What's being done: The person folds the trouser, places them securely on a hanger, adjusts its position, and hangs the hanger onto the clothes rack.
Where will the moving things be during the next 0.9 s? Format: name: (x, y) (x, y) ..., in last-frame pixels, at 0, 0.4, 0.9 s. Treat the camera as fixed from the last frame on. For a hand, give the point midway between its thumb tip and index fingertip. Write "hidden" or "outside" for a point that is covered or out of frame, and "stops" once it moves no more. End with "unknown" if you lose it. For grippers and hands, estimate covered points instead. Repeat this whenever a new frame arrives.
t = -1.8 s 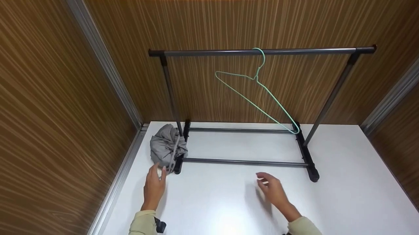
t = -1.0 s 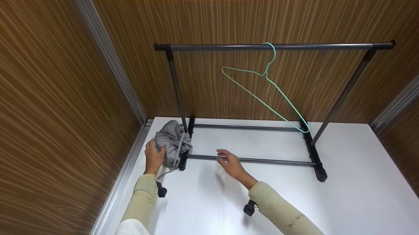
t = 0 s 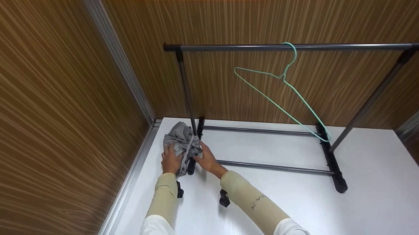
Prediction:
left hand: (182, 146) (182, 151) (179, 157)

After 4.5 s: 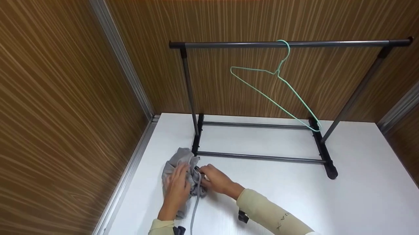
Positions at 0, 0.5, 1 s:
gray trousers: (188, 178) (195, 186) (205, 187)
left hand: (192, 171) (205, 168) (208, 165)
right hand: (203, 174) (211, 172) (225, 158)

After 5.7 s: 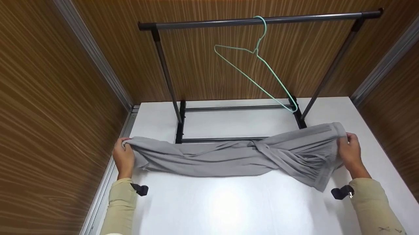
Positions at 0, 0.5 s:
left hand: (132, 140) (141, 144)

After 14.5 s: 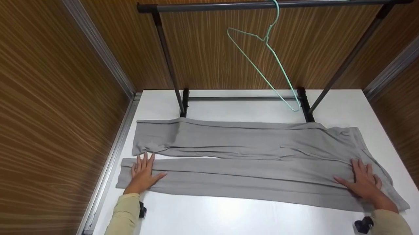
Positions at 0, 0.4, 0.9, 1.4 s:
left hand: (163, 162) (156, 164) (148, 151) unknown
right hand: (348, 166) (359, 161) (376, 166) unknown

